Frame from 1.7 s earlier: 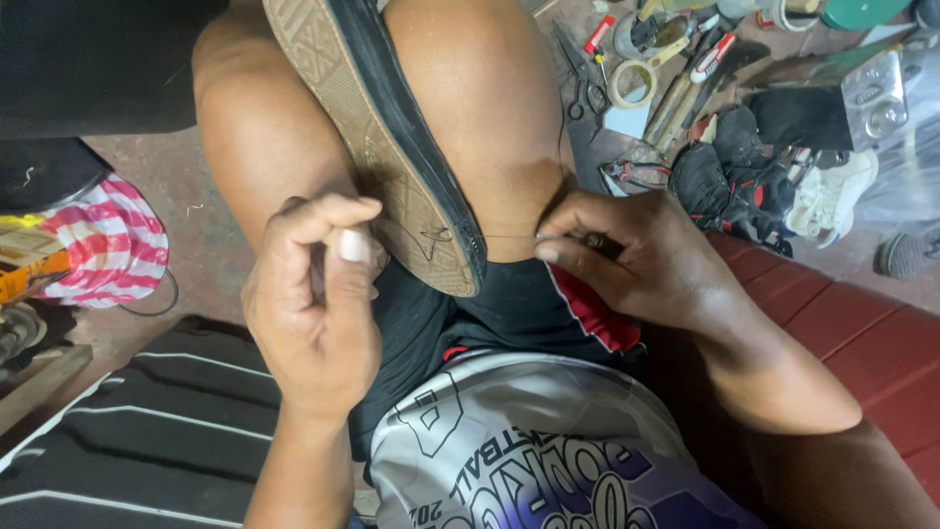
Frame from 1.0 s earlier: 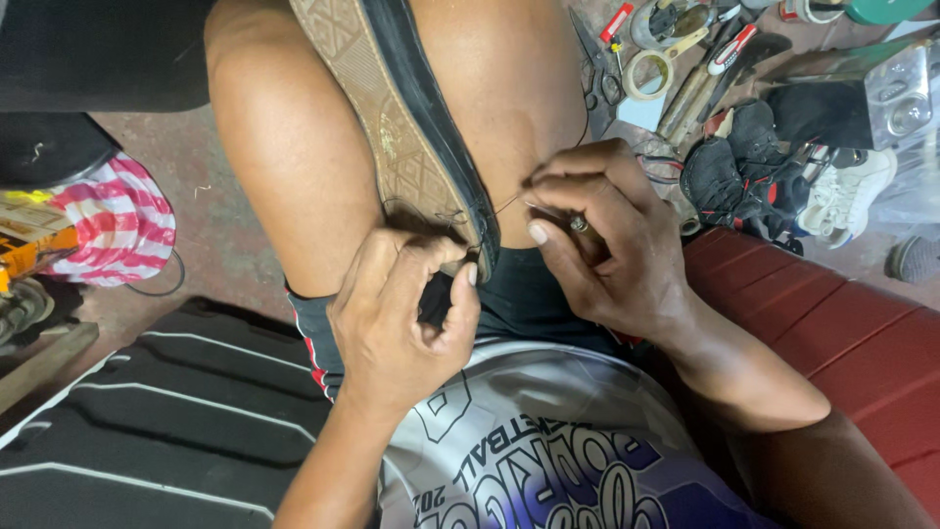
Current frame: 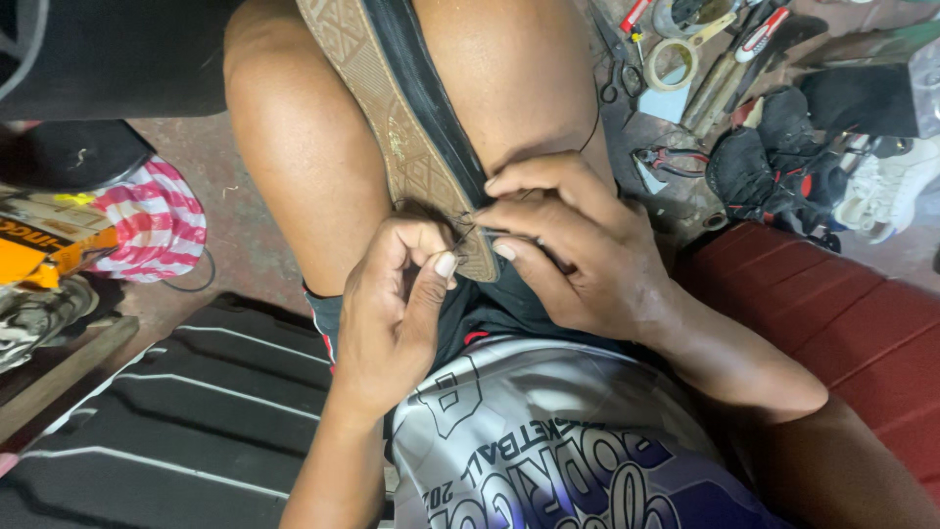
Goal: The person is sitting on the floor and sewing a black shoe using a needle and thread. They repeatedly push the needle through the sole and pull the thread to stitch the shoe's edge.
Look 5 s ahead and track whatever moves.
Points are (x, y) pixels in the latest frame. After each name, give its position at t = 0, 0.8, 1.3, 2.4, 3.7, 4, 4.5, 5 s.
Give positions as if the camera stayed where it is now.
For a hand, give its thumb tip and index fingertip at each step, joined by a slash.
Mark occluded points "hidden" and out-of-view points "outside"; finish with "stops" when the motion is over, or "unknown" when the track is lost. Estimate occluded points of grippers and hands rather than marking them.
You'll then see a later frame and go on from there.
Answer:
black shoe with tan sole: (410, 121) (393, 117) (398, 116) (399, 117) (374, 97) (388, 130) (393, 119) (399, 126)
sewing awl with yellowish handle: (552, 225) (538, 214) (532, 218) (586, 237) hidden (568, 217) (523, 231) (523, 243)
black thread: (464, 232) (459, 224) (460, 227) (507, 240) (534, 156) (499, 210) (463, 233) (444, 239)
left hand: (448, 250)/(440, 257) (444, 252)/(433, 228) (440, 256)/(428, 228) (439, 243)/(430, 200) (477, 269)/(438, 158) (453, 251)/(419, 215) (405, 270)/(405, 278) (411, 268)/(346, 301)
right hand: (499, 241)/(484, 213) (490, 227)/(490, 213) (484, 231)/(487, 218) (545, 259)/(554, 251) (557, 230)/(538, 186) (543, 240)/(532, 173) (466, 263)/(483, 185) (469, 253)/(477, 189)

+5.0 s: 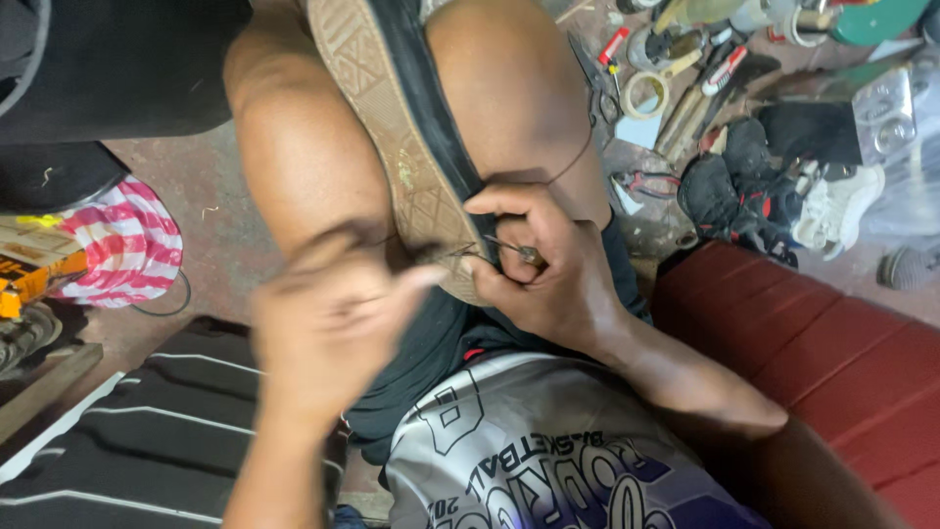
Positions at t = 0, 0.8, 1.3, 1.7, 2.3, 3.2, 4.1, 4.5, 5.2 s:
black shoe with tan sole: (410, 141) (409, 140) (423, 130) (421, 132) (421, 125) (419, 120) (424, 120) (414, 138) (411, 148)
sewing awl with yellowish handle: (526, 253) (515, 238) (508, 229) (541, 239) (609, 198) (515, 243) (512, 236) (508, 233) (548, 220)
black thread: (448, 250) (468, 231) (414, 231) (443, 254) (497, 240) (357, 210) stops
left hand: (419, 278)/(356, 311) (388, 250)/(371, 238) (408, 224)/(372, 269) (401, 264)/(395, 285) (484, 262)/(430, 268) (501, 291)/(433, 241) (499, 258)/(457, 221) (486, 262)/(445, 218) (476, 269)/(407, 207)
right hand: (473, 263)/(481, 202) (514, 319)/(526, 181) (461, 269)/(476, 176) (518, 260)/(532, 229) (593, 209)/(581, 243) (556, 256)/(533, 232) (563, 245)/(525, 229) (558, 236)/(518, 226) (507, 227)/(524, 225)

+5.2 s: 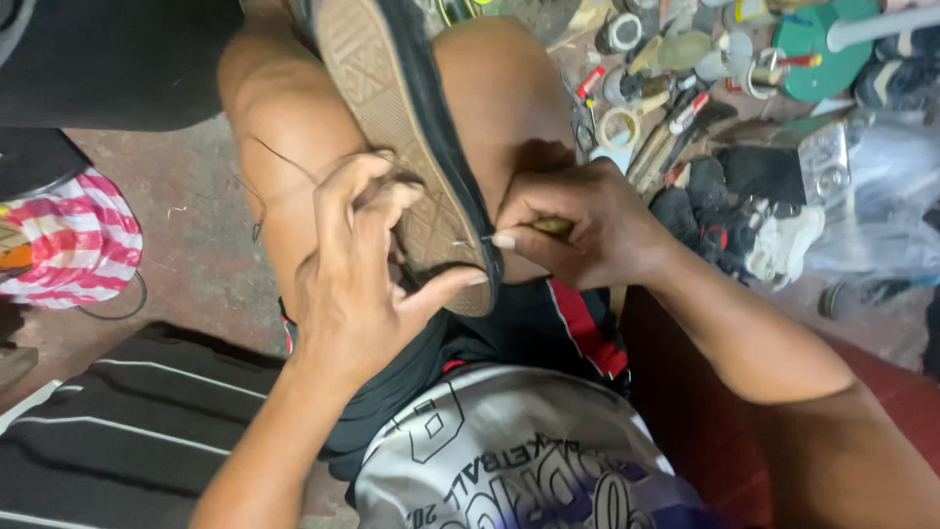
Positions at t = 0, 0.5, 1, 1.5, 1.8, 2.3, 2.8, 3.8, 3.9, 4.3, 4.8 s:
black shoe with tan sole: (413, 147) (408, 163) (412, 163) (403, 154) (403, 157) (415, 153) (398, 147) (423, 131) (428, 127) (417, 128) (433, 145)
sewing awl with yellowish handle: (538, 228) (544, 212) (558, 207) (488, 242) (486, 242) (498, 238) (633, 213) hidden hidden hidden (549, 248)
black thread: (294, 165) (409, 204) (421, 258) (446, 249) (452, 248) (464, 244) (511, 223) (534, 221) (535, 223) (541, 228) (497, 246)
left hand: (469, 270)/(405, 205) (394, 246)/(359, 180) (324, 286)/(324, 286) (423, 250)/(427, 238) (449, 260)/(437, 250) (453, 263)/(440, 250) (490, 265)/(419, 224) (501, 252)/(497, 236) (506, 259)/(508, 235) (518, 259)/(517, 239) (465, 250)/(456, 224)
right hand: (498, 233)/(514, 231) (514, 225)/(528, 221) (524, 220)/(534, 217) (505, 243)/(494, 232) (502, 245)/(494, 232) (493, 256)/(532, 240) (562, 212)/(622, 218) (531, 262)/(590, 252) (533, 270)/(592, 257) (552, 262)/(600, 249) (527, 253)/(533, 247)

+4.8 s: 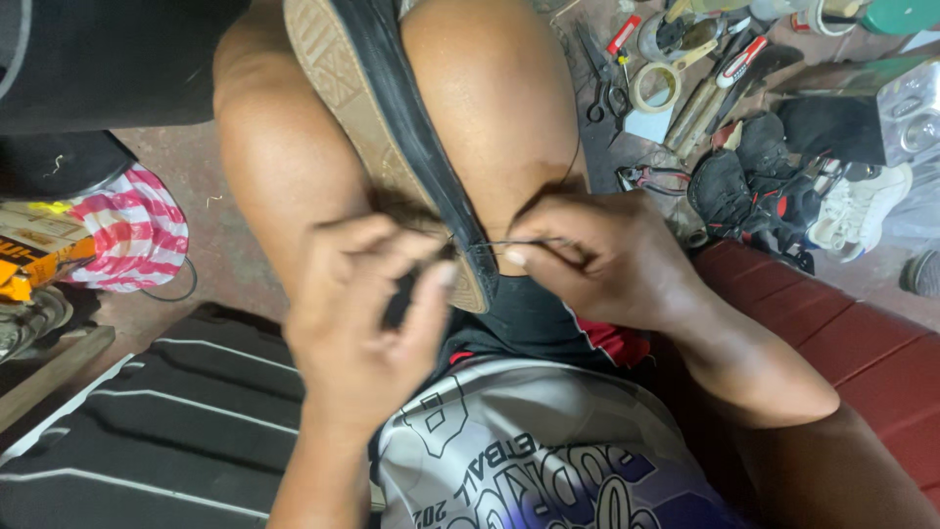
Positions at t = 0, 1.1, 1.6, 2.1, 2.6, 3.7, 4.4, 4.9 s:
black shoe with tan sole: (397, 147) (392, 142) (392, 144) (393, 137) (396, 136) (412, 135) (378, 155) (405, 146)
sewing awl with yellowish handle: (540, 244) (576, 223) (580, 222) (573, 244) (541, 252) (632, 203) (571, 230) (531, 247)
black thread: (477, 248) (504, 230) (507, 238) (504, 243) (496, 239) (523, 213) (518, 169) (466, 246)
left hand: (441, 255)/(425, 231) (484, 257)/(471, 237) (461, 241)/(449, 227) (497, 244)/(490, 229) (464, 248)/(463, 238) (522, 303)/(466, 171) (447, 290)/(429, 211) (443, 250)/(423, 240)
right hand: (516, 251)/(523, 243) (531, 240)/(520, 217) (532, 228)/(531, 230) (524, 251)/(527, 241) (515, 246)/(517, 227) (585, 191)/(588, 183) (561, 255)/(529, 207) (478, 279)/(496, 204)

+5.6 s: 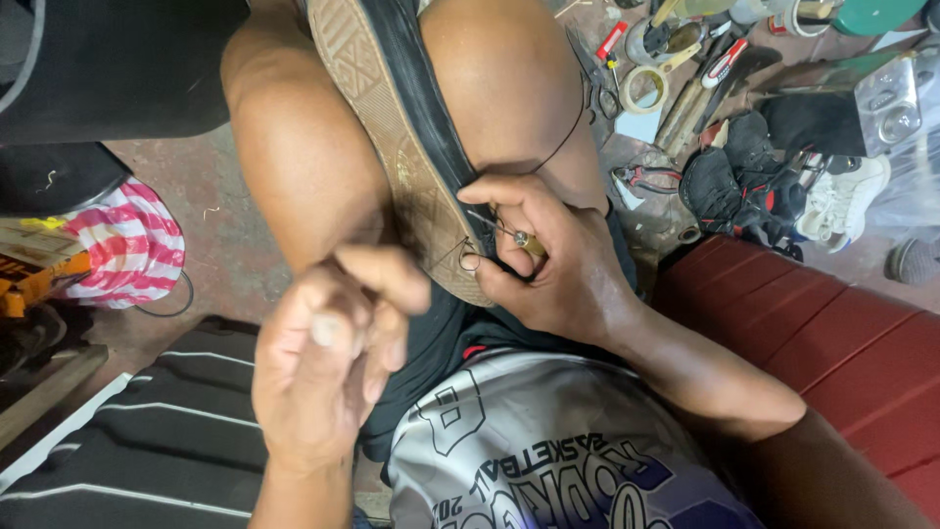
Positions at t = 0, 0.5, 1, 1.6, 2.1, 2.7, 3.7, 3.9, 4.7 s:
black shoe with tan sole: (410, 144) (416, 145) (410, 150) (424, 131) (419, 138) (430, 141) (428, 136) (442, 134) (428, 131)
sewing awl with yellowish handle: (521, 240) (531, 247) (532, 250) (486, 222) (619, 204) (584, 186) (509, 246) (512, 244) (511, 232)
black thread: (455, 250) (365, 248) (443, 244) (405, 231) (508, 244) (479, 267) (335, 235) stops
left hand: (418, 283)/(412, 279) (265, 295)/(225, 355) (406, 279)/(371, 233) (406, 219)/(383, 271) (471, 247)/(431, 246) (489, 257)/(402, 280) (506, 282)/(438, 238) (514, 267)/(449, 224) (499, 252)/(449, 212)
right hand: (476, 263)/(477, 194) (473, 266)/(478, 198) (505, 290)/(523, 161) (470, 276)/(475, 188) (590, 222)/(596, 253) (550, 194)/(565, 225) (550, 260)/(527, 233) (555, 258)/(527, 225) (566, 239)/(525, 220)

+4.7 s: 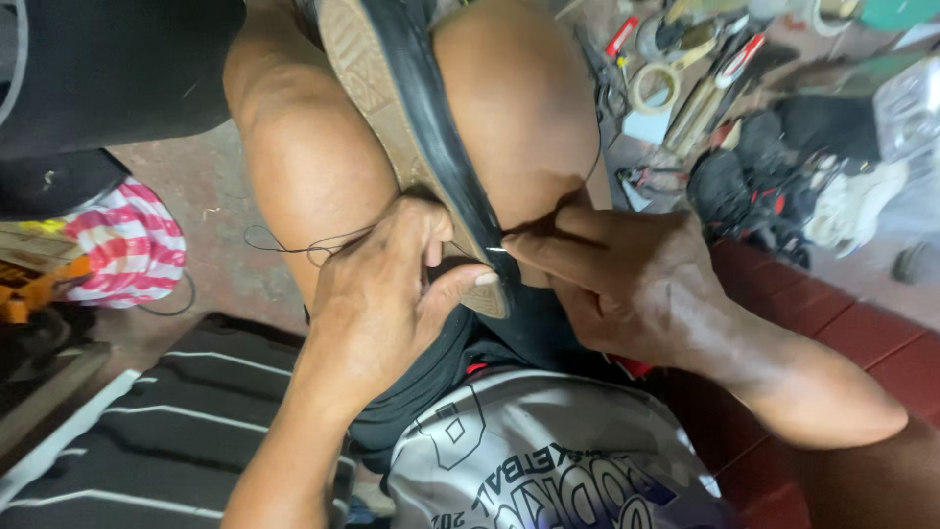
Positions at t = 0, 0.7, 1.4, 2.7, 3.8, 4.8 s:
black shoe with tan sole: (414, 147) (402, 169) (409, 168) (416, 153) (405, 153) (403, 153)
sewing awl with yellowish handle: (502, 250) (518, 243) (544, 232) (512, 243) (515, 249) hidden
black thread: (323, 242) (323, 242) (450, 257) (383, 255) (450, 256) (520, 213)
left hand: (489, 272)/(437, 231) (479, 278)/(420, 228) (353, 275)/(376, 279) (508, 285)/(450, 254) (445, 275)/(440, 229) (534, 299)/(444, 163)
right hand: (560, 257)/(516, 238) (513, 246)/(517, 244) (513, 242)/(511, 231) (507, 260)/(582, 237) (509, 295)/(509, 240) (684, 227)/(677, 201)

